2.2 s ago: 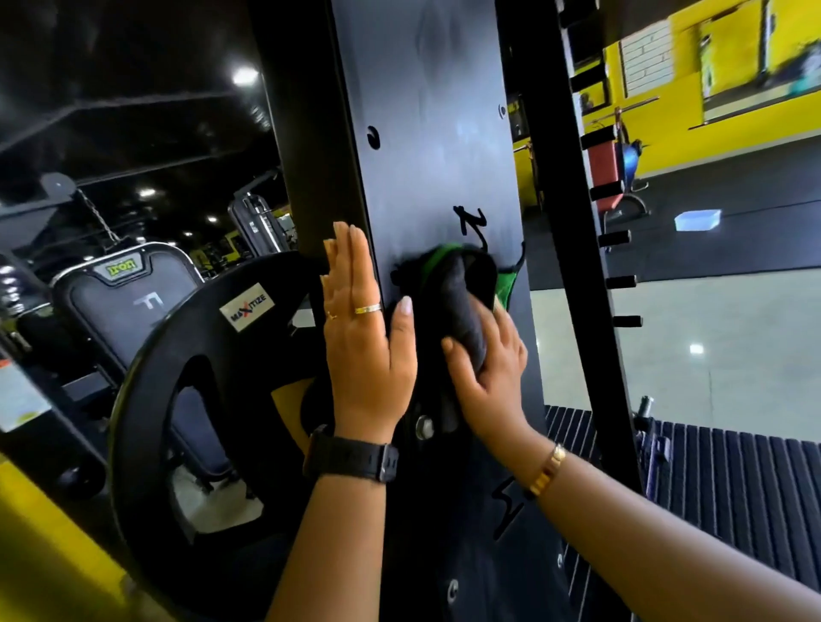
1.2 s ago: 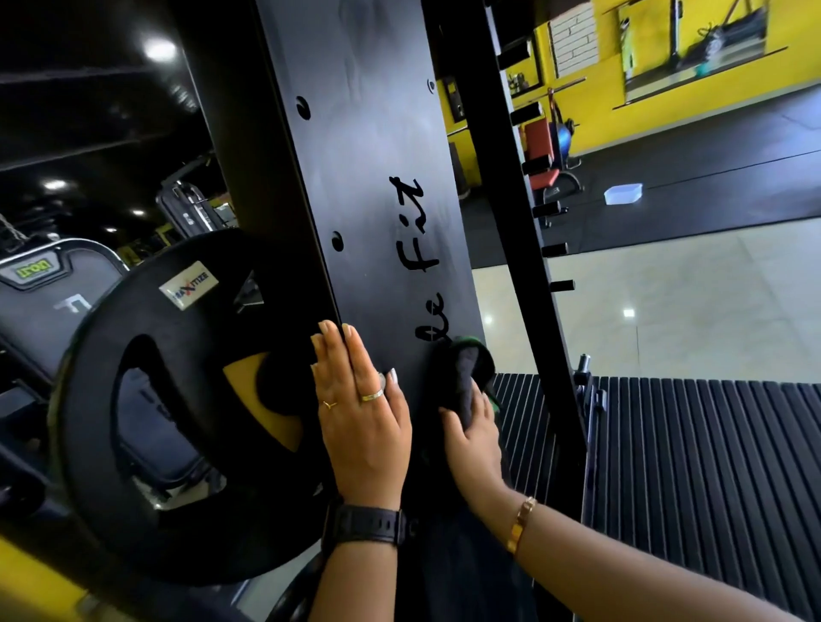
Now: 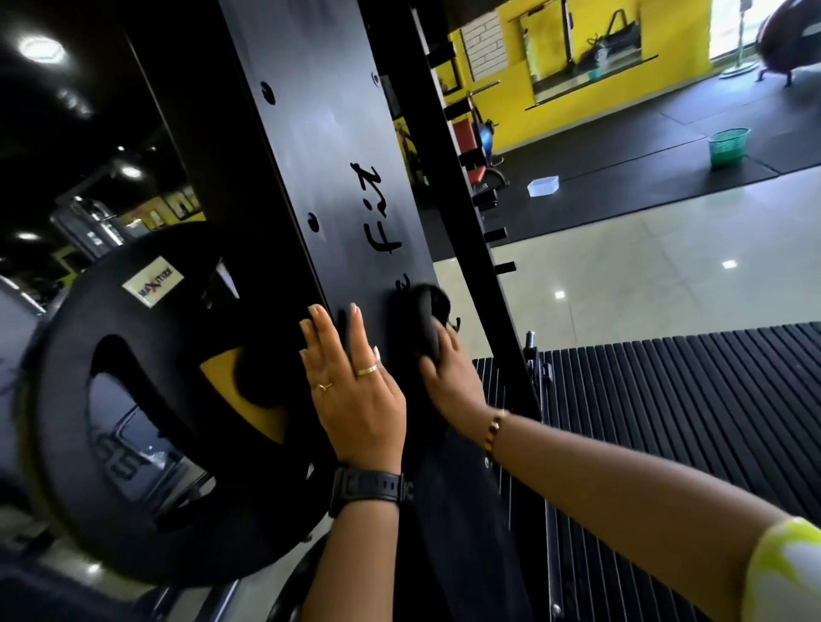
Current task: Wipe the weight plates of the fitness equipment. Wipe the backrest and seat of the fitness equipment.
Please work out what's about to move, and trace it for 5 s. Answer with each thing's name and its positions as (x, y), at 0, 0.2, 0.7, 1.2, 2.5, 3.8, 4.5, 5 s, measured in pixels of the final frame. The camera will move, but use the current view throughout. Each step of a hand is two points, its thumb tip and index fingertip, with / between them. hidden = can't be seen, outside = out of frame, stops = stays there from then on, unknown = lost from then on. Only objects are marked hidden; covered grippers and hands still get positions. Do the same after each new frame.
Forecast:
black and green cleaning cloth: (423, 321) (392, 281) (496, 383) (596, 339) outside hidden hidden hidden
left hand: (367, 348)/(344, 309) (364, 348)/(343, 311) (383, 351)/(360, 324) (563, 321)/(538, 311) outside unknown
right hand: (419, 356)/(430, 311) (387, 322)/(398, 272) (506, 392)/(479, 356) (611, 341)/(589, 317) outside unknown

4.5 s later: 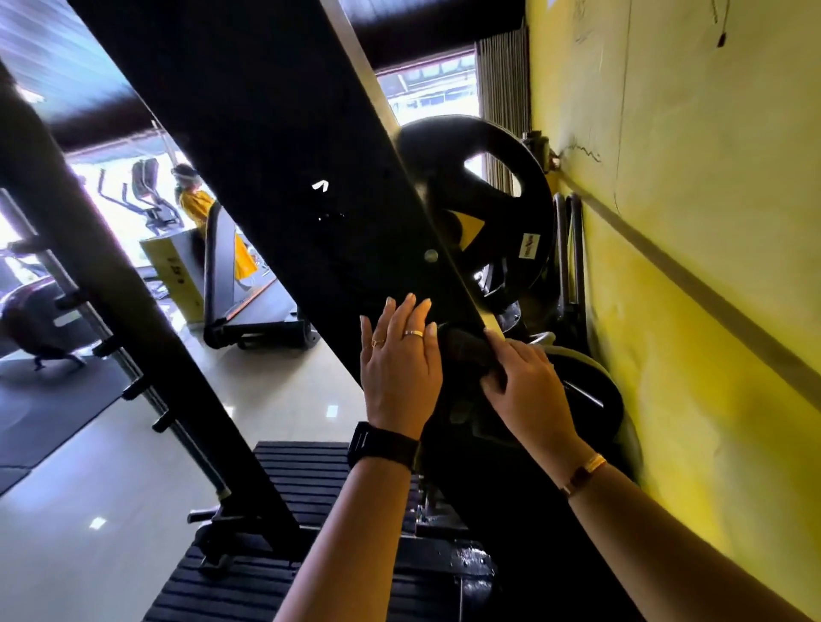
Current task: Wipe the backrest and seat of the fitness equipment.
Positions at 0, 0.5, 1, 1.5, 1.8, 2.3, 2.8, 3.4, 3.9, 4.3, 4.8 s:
black and green cleaning cloth: (475, 369) (457, 189) (421, 54) outside outside outside outside outside outside outside outside
left hand: (426, 323)/(422, 302) (424, 112)/(414, 95) outside outside outside outside outside outside outside outside outside
right hand: (485, 381)/(491, 333) (463, 171)/(465, 135) (421, 3)/(420, 1) outside outside outside outside outside outside outside outside

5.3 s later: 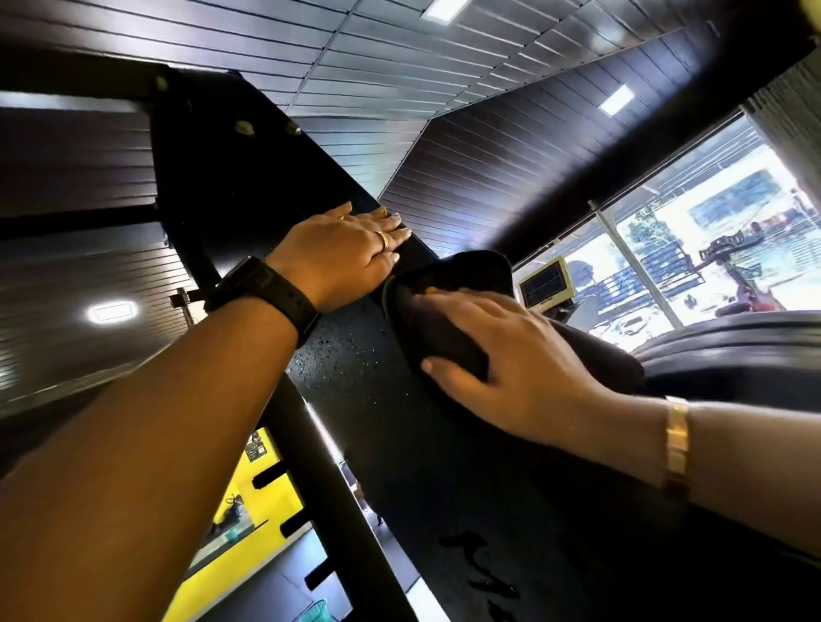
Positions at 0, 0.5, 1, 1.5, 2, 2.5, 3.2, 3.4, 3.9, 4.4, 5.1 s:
black and green cleaning cloth: (449, 314) (484, 357) (540, 380) (563, 411) (595, 474) (665, 567) outside outside outside outside outside
left hand: (396, 245)/(412, 215) (418, 264)/(432, 230) (448, 291)/(467, 260) (491, 346)/(498, 325) (509, 356)/(517, 327) (544, 399)/(547, 367) (632, 497)/(629, 445) (641, 498)/(635, 445) (661, 512)/(640, 440) (708, 560)/(684, 485) outside
right hand: (421, 353)/(414, 284) (458, 415)/(452, 320) (528, 433)/(513, 342) (542, 448)/(536, 359) (578, 532)/(559, 422) outside/(621, 504) outside/(715, 543) outside outside outside outside

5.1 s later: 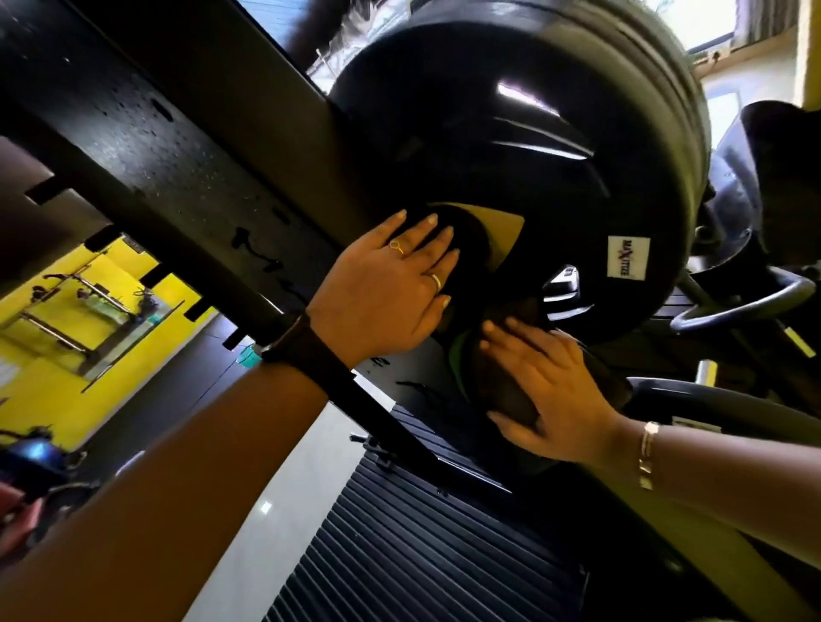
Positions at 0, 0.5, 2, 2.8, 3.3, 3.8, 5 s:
black and green cleaning cloth: (503, 378) (560, 400) (618, 435) (666, 474) (659, 468) (666, 473) (711, 522)
left hand: (443, 285)/(441, 244) (483, 310)/(471, 268) (571, 384)/(560, 321) (584, 402)/(571, 340) (587, 410)/(574, 346) (611, 427)/(599, 367) (685, 525)/(695, 470)
right hand: (486, 409)/(482, 333) (534, 414)/(543, 348) (593, 434)/(607, 408) (648, 479)/(657, 463) (647, 475)/(652, 456) (651, 478)/(661, 460) (712, 527)/(728, 515)

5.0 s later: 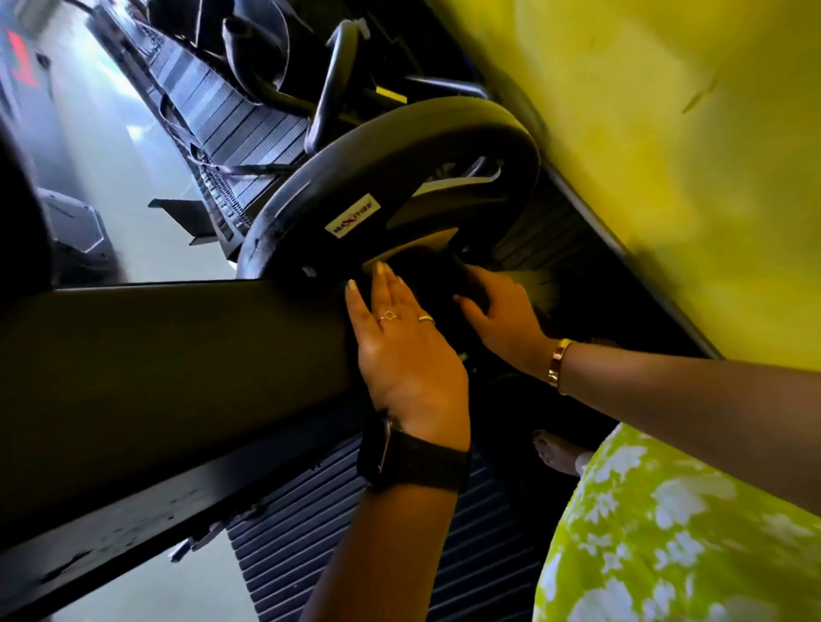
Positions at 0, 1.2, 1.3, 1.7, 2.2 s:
black and green cleaning cloth: (452, 289) (501, 285) (510, 283) (508, 275) (523, 285)
left hand: (436, 324)/(397, 262) (494, 313)/(465, 272) (489, 316)/(463, 272) (497, 318)/(468, 275) (502, 311)/(472, 270)
right hand: (455, 293)/(455, 269) (506, 303)/(508, 275) (515, 298)/(515, 275) (506, 311)/(505, 272) (532, 315)/(518, 283)

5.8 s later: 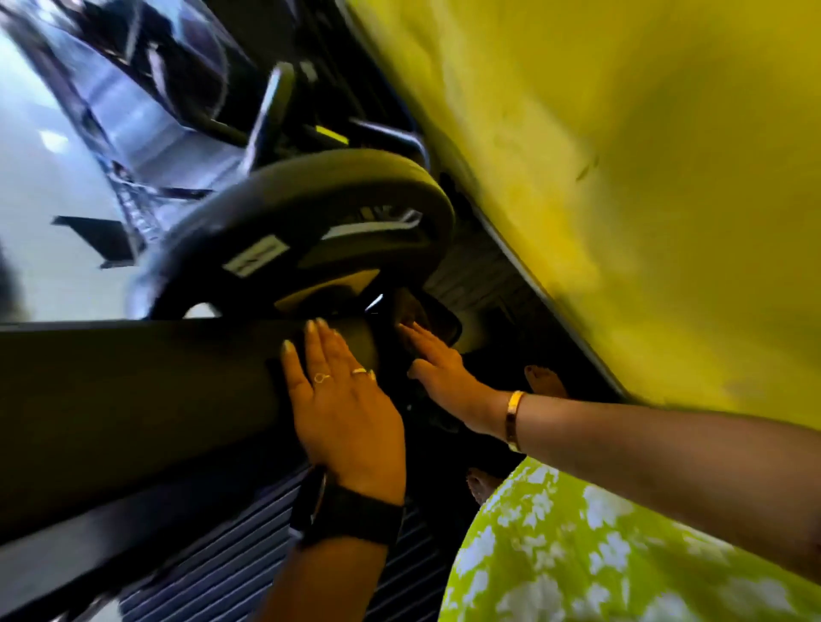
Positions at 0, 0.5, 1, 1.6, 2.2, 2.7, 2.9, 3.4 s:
black and green cleaning cloth: (421, 327) (221, 354) hidden hidden hidden hidden hidden hidden
right hand: (405, 366)/(396, 325) (216, 464)/(207, 355) unknown

